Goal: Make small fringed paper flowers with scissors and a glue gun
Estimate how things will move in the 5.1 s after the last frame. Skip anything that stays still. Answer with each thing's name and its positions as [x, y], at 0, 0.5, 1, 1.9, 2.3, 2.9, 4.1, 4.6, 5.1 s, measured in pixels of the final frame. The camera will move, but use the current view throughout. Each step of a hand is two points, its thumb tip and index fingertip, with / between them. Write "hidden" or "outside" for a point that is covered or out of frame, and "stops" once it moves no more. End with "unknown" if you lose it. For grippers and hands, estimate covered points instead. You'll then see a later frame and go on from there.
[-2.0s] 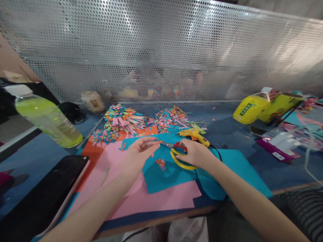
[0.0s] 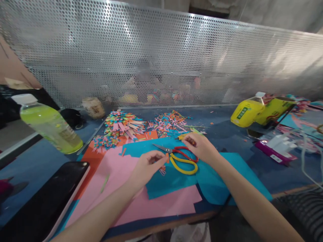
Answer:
yellow hot glue gun: [188, 136] [192, 137] [192, 137] [180, 132] stops
small orange paper strip: [168, 158] [163, 153] [161, 150] [154, 146] stops
left hand: [169, 157]/[167, 161] [166, 153]/[164, 156] [162, 152]/[162, 149] [152, 145]/[153, 149] [152, 145]/[152, 149] stops
right hand: [184, 142]/[186, 144] [189, 144]/[198, 138] [191, 141]/[199, 138] [184, 144]/[188, 134] stops

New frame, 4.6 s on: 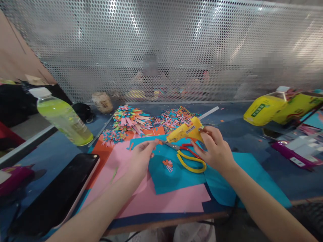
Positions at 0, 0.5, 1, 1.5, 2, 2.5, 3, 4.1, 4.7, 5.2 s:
yellow hot glue gun: [189, 130] [189, 128] [198, 134] [202, 136] stops
small orange paper strip: [160, 142] [161, 142] [162, 143] [162, 143] [162, 142] [169, 147] [172, 151] stops
small fringed paper flower: [168, 165] [168, 165] [168, 165] [169, 167] [169, 163] [176, 156] stops
left hand: [158, 141]/[157, 144] [158, 140]/[157, 144] [159, 140]/[159, 145] [160, 140]/[159, 144] [159, 140]/[160, 145] [168, 145]/[167, 146] [172, 149]/[171, 150] [172, 150]/[170, 152] stops
right hand: [194, 142]/[198, 134] [195, 141]/[198, 133] [194, 139]/[200, 133] [176, 167]/[165, 165] [176, 166]/[168, 166] [180, 154]/[179, 143] [181, 155]/[179, 144] [182, 155]/[180, 146] stops

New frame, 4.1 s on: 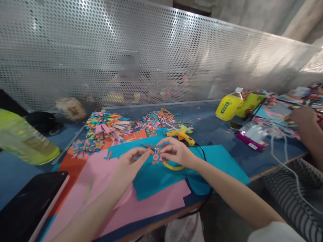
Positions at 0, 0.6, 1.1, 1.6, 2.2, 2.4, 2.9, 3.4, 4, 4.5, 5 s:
left hand: [151, 152]/[150, 154] [150, 153]/[149, 155] [152, 154]/[151, 155] [152, 154]/[152, 155] [151, 154]/[152, 149] [155, 157]/[154, 151] [156, 160]/[154, 152] [155, 158]/[155, 152] [149, 153]/[148, 144] [152, 155]/[151, 145] [150, 154]/[148, 147]
right hand: [161, 156]/[159, 147] [161, 156]/[159, 148] [161, 156]/[159, 148] [162, 157]/[159, 148] [167, 156]/[159, 151] [166, 161]/[158, 157] [164, 167]/[158, 166] [164, 166]/[157, 167] [162, 150]/[161, 148] [160, 156]/[158, 151] [160, 158]/[157, 152]

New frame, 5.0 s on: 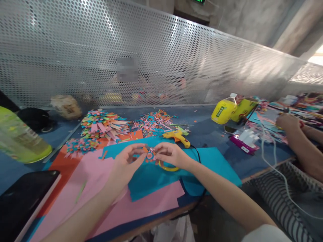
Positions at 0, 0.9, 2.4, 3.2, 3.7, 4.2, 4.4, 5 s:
yellow hot glue gun: [177, 136] [177, 136] [177, 136] [174, 127] [171, 130] stops
small fringed paper flower: [150, 155] [152, 154] [150, 150] [148, 150] [146, 150] stops
left hand: [146, 154]/[144, 147] [151, 157]/[149, 149] [147, 155]/[146, 149] [138, 158]/[144, 154] [138, 155]/[142, 153] [138, 154]/[142, 152] stops
right hand: [156, 158]/[153, 153] [156, 155]/[157, 154] [169, 139]/[166, 139] [178, 138]/[180, 126] [175, 141]/[177, 129] stops

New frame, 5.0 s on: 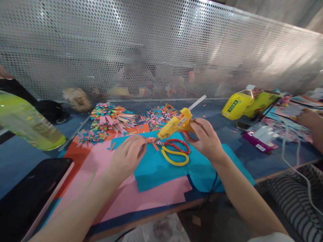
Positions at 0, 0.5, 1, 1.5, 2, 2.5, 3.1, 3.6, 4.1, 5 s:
yellow hot glue gun: [179, 123] [178, 124] [178, 123] [186, 122] [186, 131] stops
small fringed paper flower: [152, 141] [153, 142] [153, 142] [155, 144] [159, 147] [163, 147] [164, 152] stops
left hand: [145, 145]/[149, 144] [146, 147]/[151, 145] [146, 147]/[151, 145] [149, 147]/[148, 143] [160, 150]/[152, 143] [155, 152]/[157, 143] [159, 159]/[160, 148] [159, 159]/[162, 152] [158, 157]/[160, 152] [158, 158]/[163, 145]
right hand: [184, 135]/[186, 122] [185, 134]/[185, 123] [185, 134]/[185, 123] [187, 128]/[190, 123] [164, 148]/[164, 145] [165, 149]/[167, 147] [170, 154]/[167, 152] [173, 156]/[170, 155] [171, 155]/[169, 153] [170, 155]/[168, 153]

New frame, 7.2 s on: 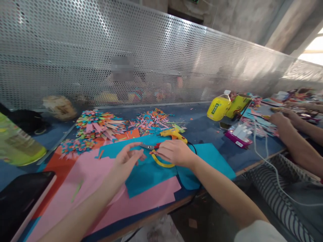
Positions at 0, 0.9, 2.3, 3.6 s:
small fringed paper flower: [153, 153] [153, 157] [152, 158] [152, 160]
left hand: [144, 149]/[142, 145] [152, 159]/[148, 150] [149, 157]/[146, 144] [147, 155]/[147, 145]
right hand: [158, 154]/[159, 154] [158, 160]/[159, 159] stops

